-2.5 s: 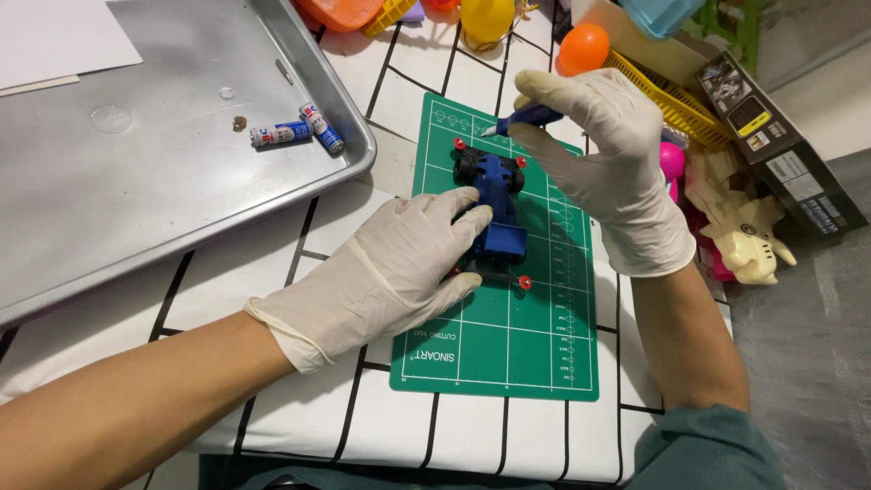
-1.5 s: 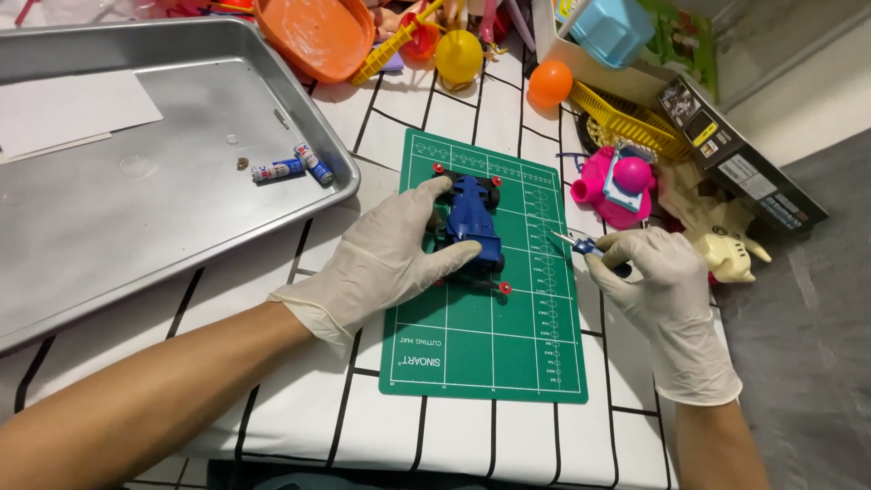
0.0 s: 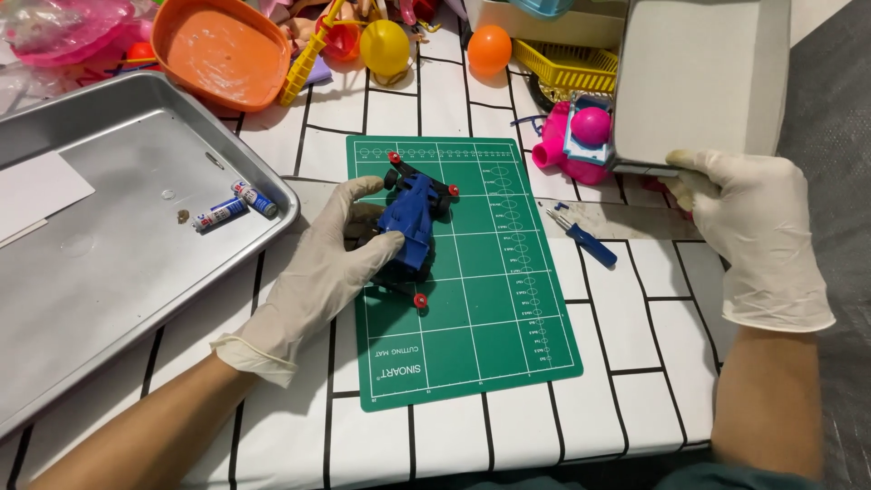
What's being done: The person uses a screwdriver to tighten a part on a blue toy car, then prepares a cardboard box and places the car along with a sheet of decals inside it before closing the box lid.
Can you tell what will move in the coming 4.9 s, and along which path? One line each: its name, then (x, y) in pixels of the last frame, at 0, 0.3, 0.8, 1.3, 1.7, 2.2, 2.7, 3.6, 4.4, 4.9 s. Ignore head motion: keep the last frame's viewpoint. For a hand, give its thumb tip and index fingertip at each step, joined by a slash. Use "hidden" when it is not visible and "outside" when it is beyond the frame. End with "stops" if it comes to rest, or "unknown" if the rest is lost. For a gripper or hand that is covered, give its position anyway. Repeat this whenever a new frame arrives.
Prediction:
printed cardboard box lid: (700, 84) (678, 110) (502, 181) (475, 173) (489, 165) (488, 154) (484, 163) (424, 200) (437, 262) (309, 97)
plain grey cardboard box base: (702, 76) (685, 99) (521, 160) (490, 173) (501, 165) (501, 149) (507, 144) (509, 155) (459, 107) (574, 134)
left hand: (398, 234)/(387, 185) (398, 235)/(388, 190) (402, 241)/(380, 185) (438, 300)/(397, 156) (445, 299)/(416, 157) (442, 307)/(409, 146) (440, 316)/(411, 152) (427, 286)/(413, 157) (384, 252)/(338, 173) (261, 174)/(174, 107)
right hand: (678, 184)/(672, 153) (693, 179)/(684, 152) (583, 256)/(611, 230) (490, 323)/(499, 307) (513, 304)/(512, 298) (524, 284)/(517, 278) (558, 275)/(559, 263) (516, 305)/(521, 284) (552, 226)/(502, 230) (741, 196)/(736, 180)

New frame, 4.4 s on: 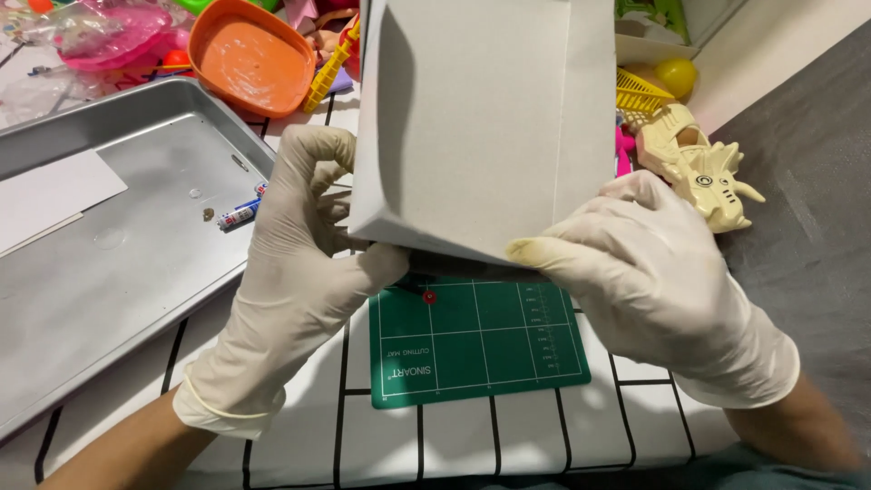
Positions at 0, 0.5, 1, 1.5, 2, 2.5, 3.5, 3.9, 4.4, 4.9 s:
blue toy car: (415, 283) (415, 283) (415, 283) (415, 283) (426, 208) (428, 204) (414, 115) (462, 149) (478, 207) (467, 209)
printed cardboard box lid: (456, 261) (342, 104) (155, 135) (152, 143) stops
plain grey cardboard box base: (483, 116) (589, 145) (538, 172) (512, 197) (513, 206) (523, 202) (519, 217) (465, 260) (463, 255) (461, 253)
left hand: (407, 248)/(368, 173) (297, 173)/(223, 109) (48, 212)/(53, 205) (370, 266)/(338, 192) (441, 229)/(400, 200) (446, 232)/(407, 209) (397, 161)/(352, 70) (449, 179)/(414, 111) (488, 232)/(442, 178) (479, 232)/(432, 198)
right hand: (567, 229)/(520, 231) (749, 206)/(745, 191) (635, 248)/(583, 248) (602, 270)/(561, 270) (574, 287)/(556, 281) (591, 294)/(570, 290) (573, 307)/(553, 299) (515, 341)/(500, 333) (513, 338)/(493, 330) (509, 335)/(495, 331)

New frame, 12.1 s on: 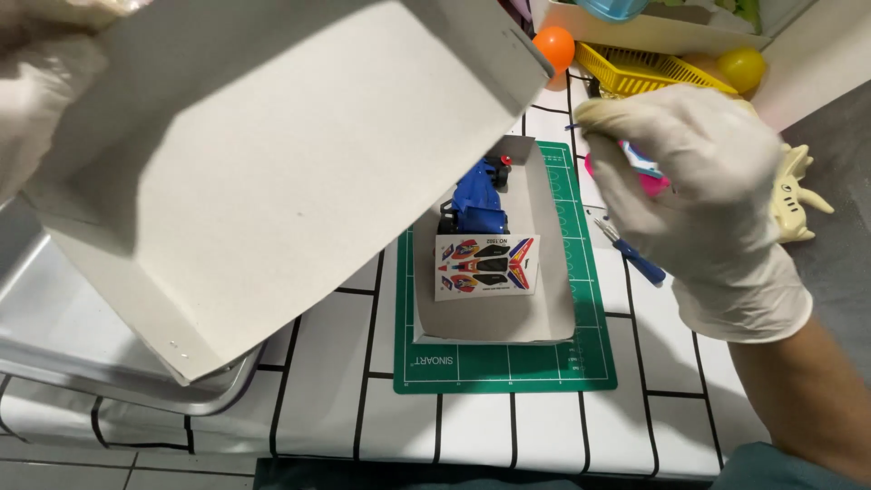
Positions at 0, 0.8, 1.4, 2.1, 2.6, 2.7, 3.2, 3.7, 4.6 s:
printed cardboard box lid: (279, 163) (501, 128) (521, 207) (503, 225) (493, 211) (494, 211) (490, 209) (490, 214) (500, 224)
left hand: (80, 54)/(138, 14) (471, 169)/(491, 177) (443, 282)/(417, 165) (444, 285)/(443, 201) (434, 240)/(415, 180) (431, 245)/(426, 186) (458, 127)/(415, 80) (517, 102)/(457, 101) (485, 113)/(432, 125)
right hand: (589, 124)/(586, 111) (630, 143)/(595, 97) (606, 192)/(567, 174) (572, 211)/(551, 188) (563, 202)/(549, 183) (561, 200)/(545, 186) (566, 195)/(551, 179) stops

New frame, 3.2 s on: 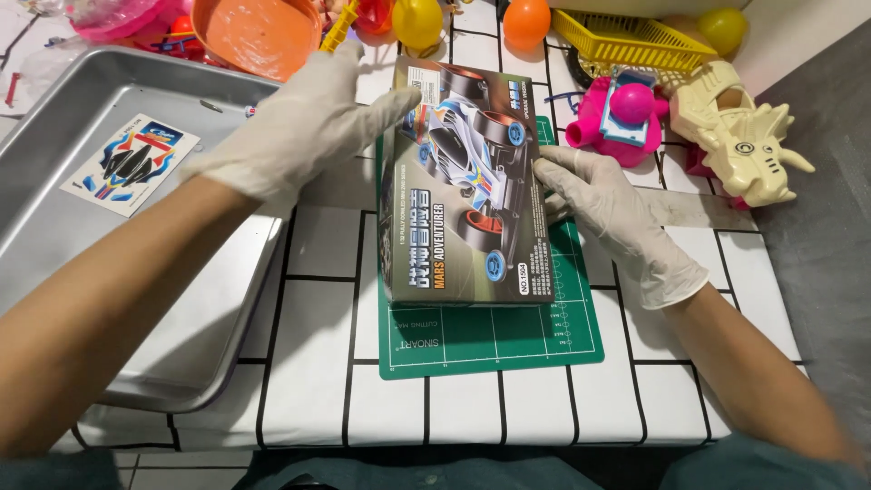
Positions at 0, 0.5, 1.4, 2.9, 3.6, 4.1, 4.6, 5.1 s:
printed cardboard box lid: (465, 184) (467, 190) (476, 198) (481, 209) (480, 214) (482, 216) (481, 221) (477, 222)
left hand: (416, 94)/(376, 51) (487, 71)/(427, 74) (451, 82)/(399, 99) (441, 108)/(355, 104) (451, 109)/(392, 130) (446, 120)/(391, 119) (444, 134)/(408, 112) (476, 159)/(438, 100)
right hand: (539, 164)/(526, 150) (539, 160)/(527, 153) (541, 160)/(527, 149) (539, 134)/(530, 115) (499, 100)/(500, 112) (492, 111)/(495, 119) (483, 120)/(487, 126) (486, 177)/(481, 119)

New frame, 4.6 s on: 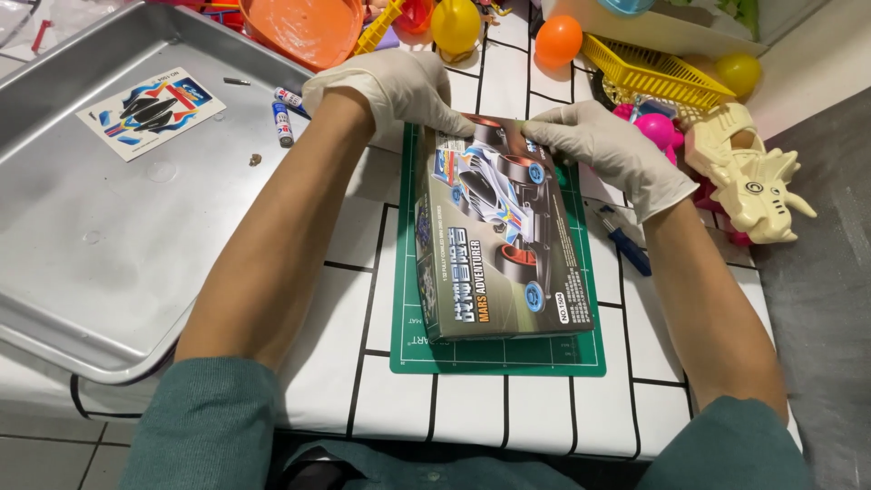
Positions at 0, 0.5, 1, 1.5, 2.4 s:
left hand: (480, 137)/(442, 111) (507, 165)/(476, 103) (500, 165)/(469, 111) (502, 180)/(471, 122) (467, 164)/(416, 113)
right hand: (520, 128)/(516, 134) (516, 183)/(517, 127) (504, 186)/(508, 127) (505, 189)/(507, 128) (533, 185)/(554, 134)

